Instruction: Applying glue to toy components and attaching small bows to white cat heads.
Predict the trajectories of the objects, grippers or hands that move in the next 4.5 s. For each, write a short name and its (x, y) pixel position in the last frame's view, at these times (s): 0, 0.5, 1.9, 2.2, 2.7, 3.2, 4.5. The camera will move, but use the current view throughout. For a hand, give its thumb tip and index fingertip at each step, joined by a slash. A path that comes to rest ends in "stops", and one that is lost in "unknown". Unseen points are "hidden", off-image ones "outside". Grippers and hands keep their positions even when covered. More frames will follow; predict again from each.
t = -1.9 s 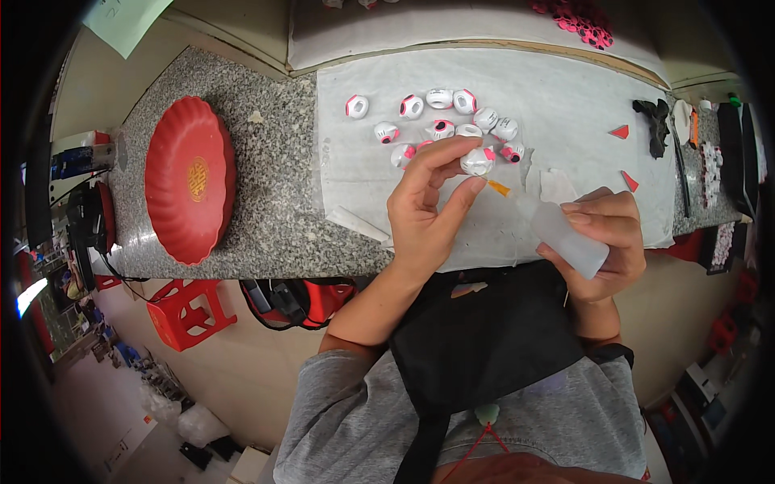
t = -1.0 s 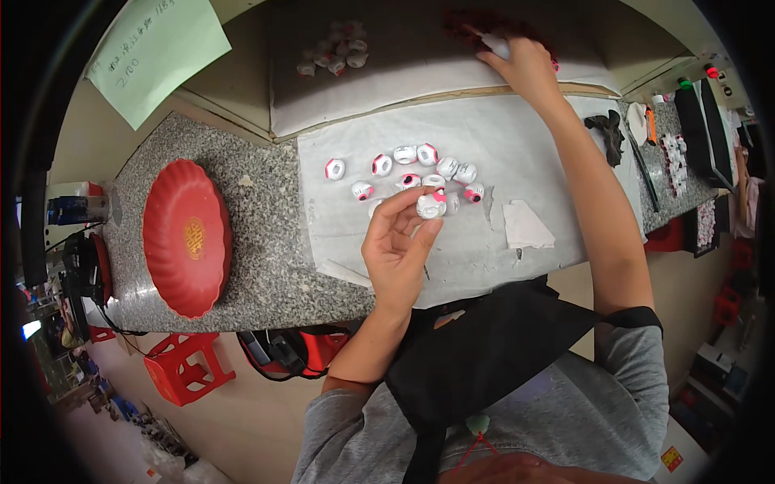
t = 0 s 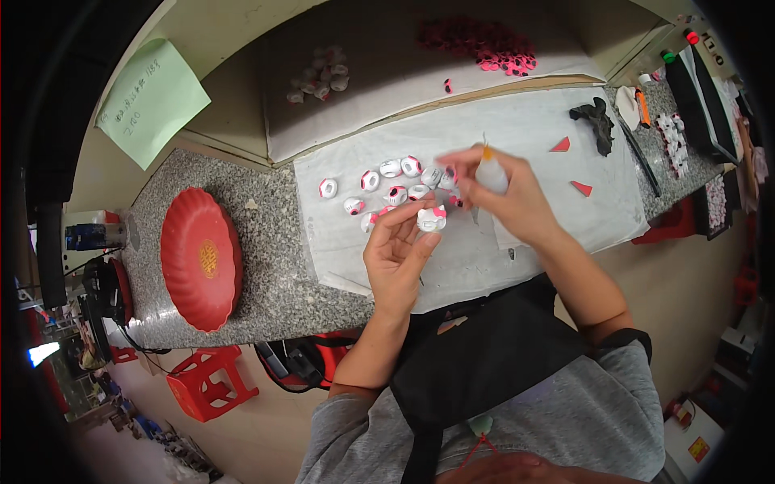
translucent glue bottle with orange tip: (490, 173) (523, 204) (499, 230) (502, 227) (502, 224) (495, 215) (517, 209)
white toy cat head: (431, 219) (432, 216) (457, 239) (457, 232) (454, 232) (458, 212) (454, 217)
small pink and black bow piece: (451, 172) (480, 216) (464, 246) (464, 240) (466, 240) hidden hidden
left hand: (439, 236)/(420, 202) (437, 231)/(418, 201) (454, 253)/(454, 232) (454, 247)/(450, 220) (458, 247)/(455, 220) (414, 197)/(413, 175) (428, 219)/(423, 194)
right hand: (464, 183)/(457, 168) (488, 220)/(490, 209) (465, 253)/(459, 223) (470, 246)/(463, 219) (473, 243)/(463, 217) (470, 223)/(467, 196) (514, 221)/(507, 185)

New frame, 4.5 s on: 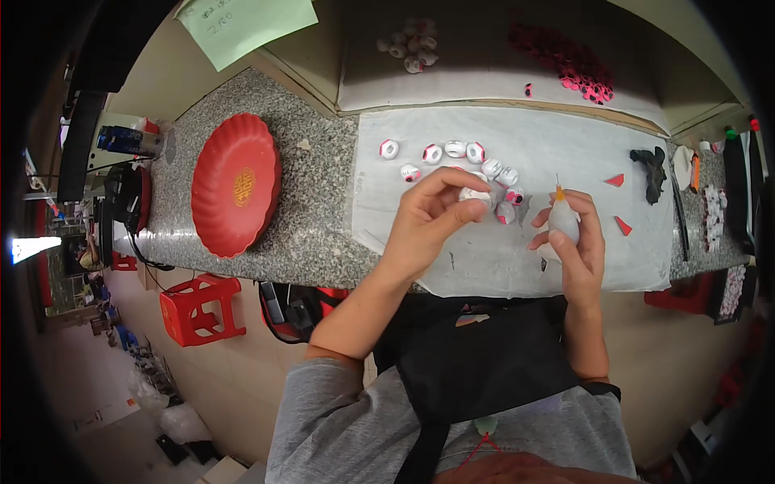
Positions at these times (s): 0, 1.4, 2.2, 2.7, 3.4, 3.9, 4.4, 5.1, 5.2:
translucent glue bottle with orange tip: (563, 223) (602, 214) (560, 263) (561, 268) (558, 271) (554, 270) (550, 271) (560, 265) (562, 265)
left hand: (482, 205)/(483, 180) (485, 220)/(476, 182) stops
right hand: (558, 233)/(560, 198) (607, 224)/(618, 199) (533, 279)/(574, 253) (535, 281)/(574, 260) (529, 282)/(574, 263) (528, 279)/(572, 261) (523, 282)/(564, 262) (531, 276)/(573, 256) (533, 274)/(576, 253)

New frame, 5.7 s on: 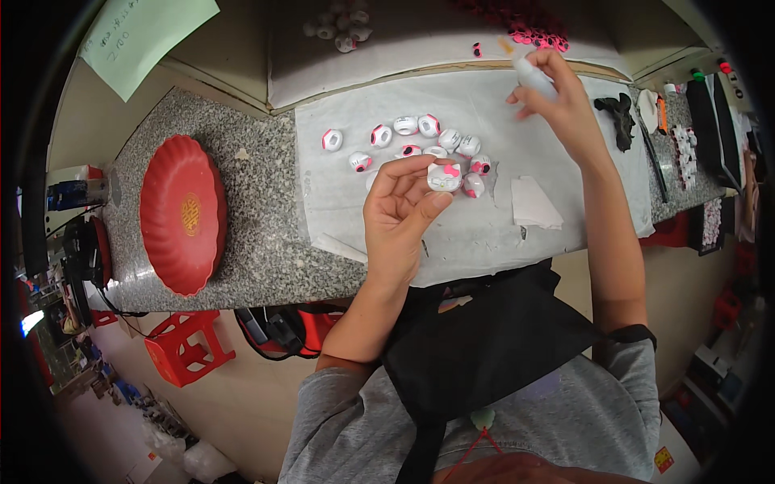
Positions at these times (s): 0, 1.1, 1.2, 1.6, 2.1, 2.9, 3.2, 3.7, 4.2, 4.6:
translucent glue bottle with orange tip: (534, 77) (536, 201) (533, 197) (525, 198) (523, 200) (531, 205) (528, 202) (523, 196) (524, 206) (524, 185)
white toy cat head: (444, 177) (465, 180) (468, 183) (468, 188) (478, 200) (481, 204) (479, 198) (473, 196) (472, 195) (480, 167)
small pink and black bow piece: hidden (476, 200) (473, 193) (467, 199) (478, 212) (482, 215) hidden hidden hidden hidden
left hand: (448, 196)/(430, 158) (464, 197)/(462, 166) (466, 199)/(464, 169) (467, 207)/(463, 176) (470, 219)/(468, 185) (472, 221)/(471, 190) (473, 218)/(468, 185) (472, 212)/(466, 183) (471, 212)/(462, 180) (469, 199)/(456, 156)
right hand: (518, 88)/(522, 67) (494, 208)/(499, 200) (491, 205)/(496, 196) (485, 204)/(499, 192) (480, 219)/(478, 183) (491, 221)/(483, 186) (489, 216)/(480, 182) (484, 212)/(477, 180) (484, 211)/(476, 179) (491, 184)/(484, 158)

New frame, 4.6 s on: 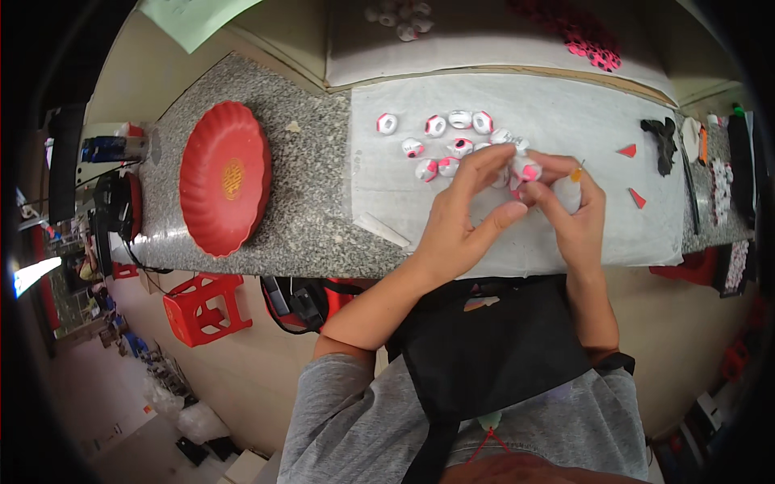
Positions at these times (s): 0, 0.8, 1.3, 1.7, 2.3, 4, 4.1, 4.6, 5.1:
translucent glue bottle with orange tip: (566, 194) (605, 182) (622, 215) (589, 247) (592, 251) (586, 253) (587, 252) (611, 99) (571, 41)
white toy cat head: (526, 169) (542, 121) stops
white toy cat head: hidden (459, 108) (501, 169) (502, 175) (500, 175) (508, 181) (508, 180) (483, 166) (491, 167)
left hand: (513, 198)/(505, 156) (466, 114)/(466, 96) (502, 187)/(493, 145) (502, 194)/(495, 150) (501, 195)/(492, 151) (512, 200)/(507, 163) (512, 200)/(508, 163) (491, 186)/(475, 146) (495, 189)/(482, 149)
right hand: (534, 188)/(530, 162) (595, 196)/(609, 162) (600, 232)/(634, 200) (545, 266)/(602, 234) (556, 263)/(607, 240) (544, 267)/(598, 243) (547, 266)/(599, 241) (604, 111)/(610, 85) (582, 50)/(575, 33)

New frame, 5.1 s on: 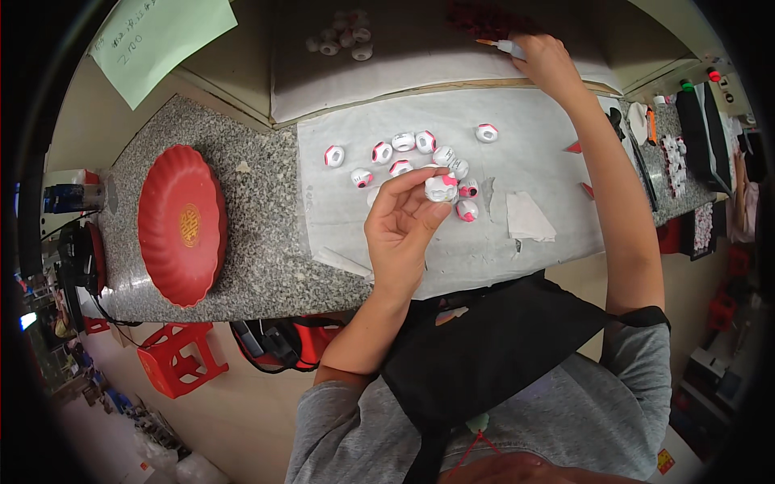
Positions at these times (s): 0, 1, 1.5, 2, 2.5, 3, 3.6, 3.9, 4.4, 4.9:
translucent glue bottle with orange tip: (511, 48) (570, 142) (530, 198) (522, 210) (521, 216) (524, 212) (524, 212) (522, 216) (543, 186) (575, 192)
white toy cat head: (441, 188) (447, 191) (467, 198) (467, 203) (478, 221) (480, 214) (481, 213) (480, 219) (516, 185) (509, 167)
small pink and black bow piece: hidden (525, 146) (470, 212) (472, 213) (480, 229) (481, 224) hidden hidden hidden hidden
pile of pink and black bow pieces: (490, 22) (490, 22) (490, 22) (490, 22) (490, 22) (490, 22) (490, 22) (490, 22) (490, 22) (519, 44)
left hand: (448, 208)/(430, 170) (451, 209)/(436, 174) (464, 216)/(460, 185) (464, 221)/(460, 188) (471, 233)/(473, 211) (470, 230)/(471, 198) (475, 234)/(476, 200) (474, 234)/(477, 209) (436, 108)/(439, 88) (516, 36)/(500, 17)
right hand: (522, 56)/(515, 39) (534, 147)/(537, 141) (490, 215)/(495, 206) (485, 222)/(488, 192) (484, 235)/(480, 206) (488, 225)/(481, 198) (492, 228)/(487, 203) (485, 239)/(482, 211) (522, 191)/(519, 168) (553, 196)/(551, 176)

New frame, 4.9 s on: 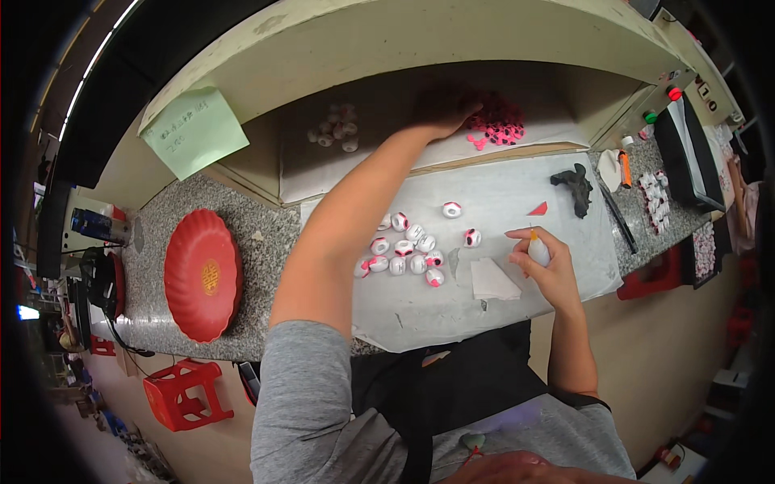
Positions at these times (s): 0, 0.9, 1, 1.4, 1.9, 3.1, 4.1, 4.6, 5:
translucent glue bottle with orange tip: (538, 250) (545, 252) (545, 253) (537, 255) (530, 255) (497, 298) (496, 305) stops
pile of pink and black bow pieces: (490, 117) (479, 113) (485, 116) (475, 113) (474, 132) stops
left hand: (486, 112)/(474, 93) (472, 86)/(459, 70) (469, 102)/(457, 88) (509, 135)/(492, 94) (356, 120)/(357, 109) (426, 276)/(413, 241) (426, 279)/(416, 249) stops
right hand: (516, 257)/(514, 239) (524, 257)/(521, 242) (524, 258)/(521, 243) (514, 263)/(510, 245) (523, 272)/(526, 243) (469, 318)/(508, 284) (463, 323)/(501, 293) (460, 326)/(497, 296) (465, 321)/(501, 294)

